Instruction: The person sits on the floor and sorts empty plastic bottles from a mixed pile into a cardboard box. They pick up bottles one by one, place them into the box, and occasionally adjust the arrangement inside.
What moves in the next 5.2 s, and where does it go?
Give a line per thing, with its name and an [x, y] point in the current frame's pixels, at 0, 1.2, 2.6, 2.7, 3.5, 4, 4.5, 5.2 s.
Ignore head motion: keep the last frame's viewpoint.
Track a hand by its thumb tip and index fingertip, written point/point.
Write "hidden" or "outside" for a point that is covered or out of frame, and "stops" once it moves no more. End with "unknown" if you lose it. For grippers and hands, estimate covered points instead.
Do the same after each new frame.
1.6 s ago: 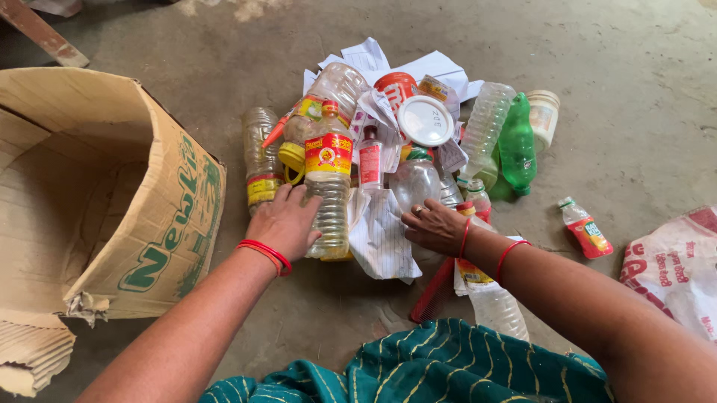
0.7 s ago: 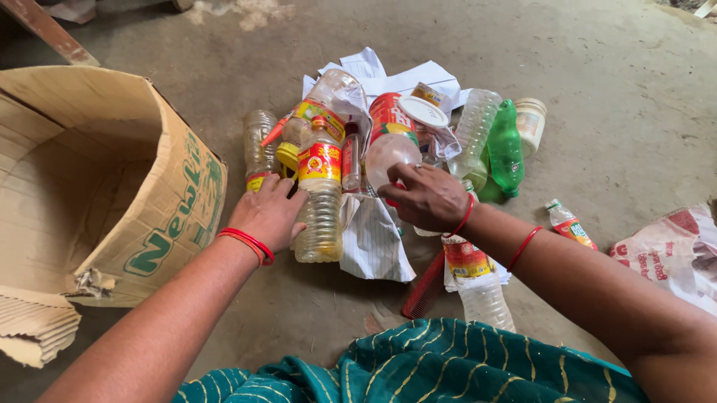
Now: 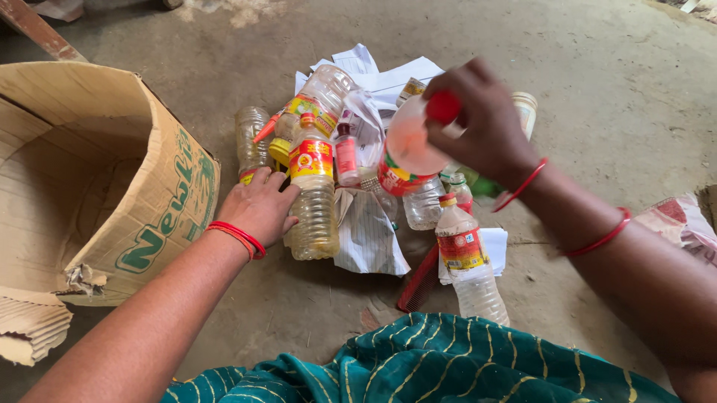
large Maaza bottle with red cap: [414, 143] [474, 109] [44, 53] [11, 107] [115, 206] [100, 237] [93, 245] [97, 234]
left hand: [295, 224]/[289, 194] [312, 229]/[307, 197] [96, 122]/outside [36, 123]/outside [125, 207]/[46, 135] [70, 232]/[64, 201] [77, 234]/[68, 205] [89, 224]/[67, 181]
right hand: [432, 126]/[432, 99] [559, 18]/[561, 10] [115, 50]/outside [119, 143]/[103, 21] [204, 241]/[148, 216] [196, 237]/[154, 216] stops

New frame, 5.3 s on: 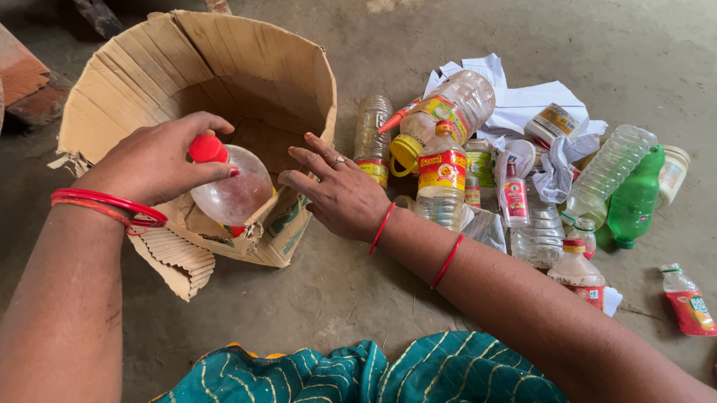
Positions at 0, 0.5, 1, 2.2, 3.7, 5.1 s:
large Maaza bottle with red cap: [232, 186] [230, 187] [230, 187] [231, 75] [224, 88] [224, 88]
clear oil bottle with red cap and dark red label: [578, 278] [578, 278] [578, 278] [578, 278] [578, 278] [579, 333]
left hand: [232, 175]/[222, 130] [236, 172]/[222, 123] [225, 170]/[220, 127] [222, 31]/outside [432, 130]/[437, 49] [470, 170]/[466, 126]
right hand: [311, 207]/[284, 178] [310, 205]/[282, 177] [313, 206]/[279, 172] [322, 159]/[285, 146] [473, 151]/[452, 125] [549, 264]/[552, 248]

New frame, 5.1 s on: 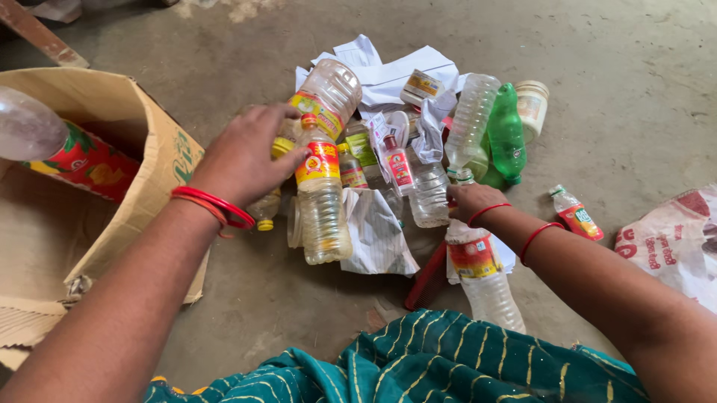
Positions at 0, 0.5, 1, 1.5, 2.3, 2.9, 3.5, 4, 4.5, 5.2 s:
clear oil bottle with red cap and dark red label: [479, 271] [474, 235] [370, 179] [208, 89] [25, 141] [92, 130] [130, 132] [125, 131] [124, 132] [117, 132]
left hand: [306, 155]/[291, 114] [275, 137]/[262, 104] [342, 166]/[324, 109] [305, 116]/outside [85, 138]/outside [146, 143]/[57, 118] [165, 164]/[108, 148] [147, 152]/[92, 136] [115, 112]/[88, 100] [104, 118]/[70, 98]
right hand: [451, 216]/[452, 200] [451, 173]/[451, 154] [405, 100]/[411, 56] [341, 35]/outside [164, 202]/[108, 155] [193, 215]/[144, 193] [196, 212]/[147, 194] stops

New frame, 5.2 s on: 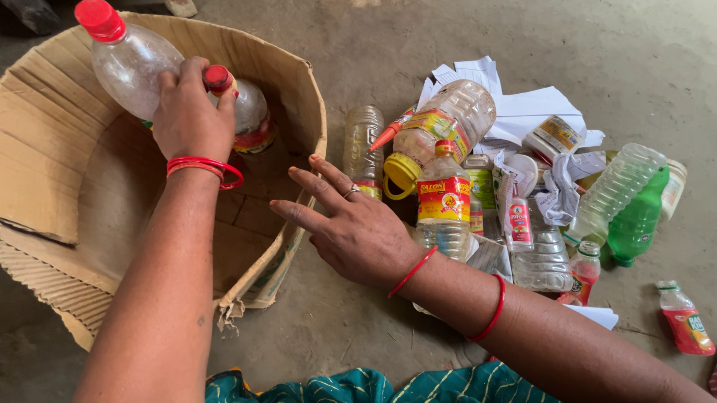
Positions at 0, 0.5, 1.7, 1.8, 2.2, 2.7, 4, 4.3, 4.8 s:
clear oil bottle with red cap and dark red label: [245, 115] [244, 116] [230, 111] stops
Saloni oil bottle with red cap and red-yellow label: [444, 210] [444, 210] [444, 210] [444, 210] [437, 229] [436, 232] [159, 45] [222, 122] [265, 144]
left hand: [231, 94]/[204, 64] [228, 97]/[189, 60] [395, 148]/[387, 123] [401, 163]/[395, 139] [420, 193]/[410, 172] [406, 200]/[398, 181] [120, 11]/outside [239, 113]/[142, 58] [284, 154]/[229, 108]
right hand: [320, 232]/[277, 204] [321, 232]/[278, 203] [453, 234]/[440, 181] [467, 232]/[460, 180] [441, 219]/[463, 173] [428, 217]/[470, 175] [316, 201]/[304, 106] [318, 246]/[288, 194] [329, 250]/[291, 195]

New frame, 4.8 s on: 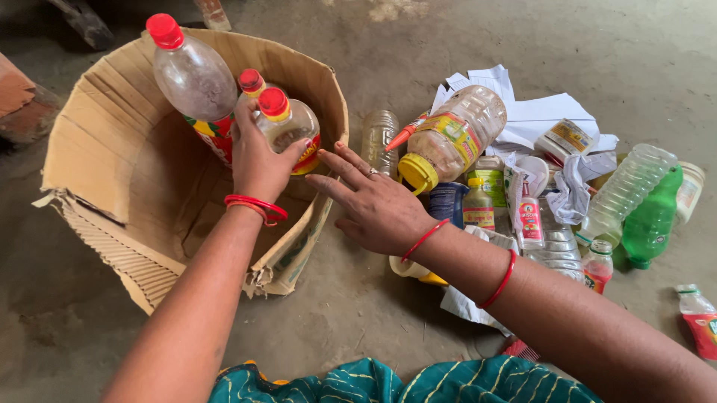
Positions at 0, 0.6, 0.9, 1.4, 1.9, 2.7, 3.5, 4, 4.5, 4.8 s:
Saloni oil bottle with red cap and red-yellow label: [289, 134] [307, 135] [309, 135] [304, 136] [306, 135] [304, 137] [299, 141] stops
left hand: [305, 143]/[259, 102] [305, 152]/[282, 119] [302, 150]/[287, 135] [303, 148]/[282, 101] [306, 164]/[296, 100] [303, 168]/[293, 101] [299, 169]/[283, 102] [292, 166]/[273, 98] stops

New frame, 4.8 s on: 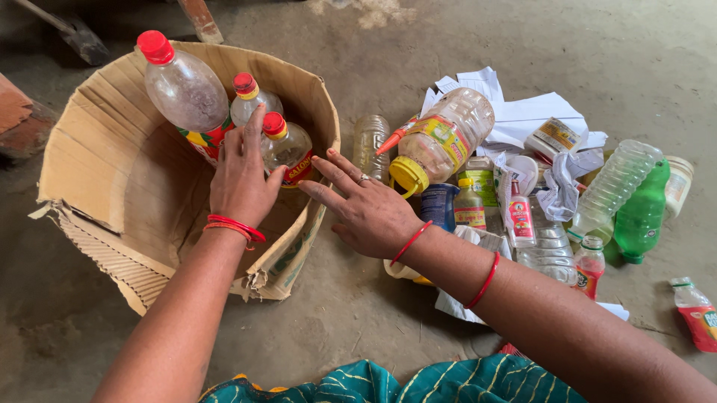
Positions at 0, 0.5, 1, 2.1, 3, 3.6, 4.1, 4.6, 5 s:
slim bottle with yellow cap and yellow label: [371, 150] [371, 150] [371, 150] [371, 150] [365, 174] [374, 162] [386, 153] [127, 20] [58, 89]
left hand: [282, 170]/[258, 103] [285, 170]/[261, 102] [281, 166]/[262, 97] [394, 189]/[390, 138] [365, 234]/[347, 226] [387, 185]/[365, 172] [367, 86]/[348, 75] [62, 27]/[40, 1] outside
right hand: [340, 228]/[305, 182] [336, 235]/[301, 180] [340, 237]/[303, 178] [383, 204]/[375, 145] [416, 227]/[408, 175] [422, 218]/[414, 168] [445, 167]/[439, 126] [421, 166]/[408, 125] [361, 189]/[343, 130]

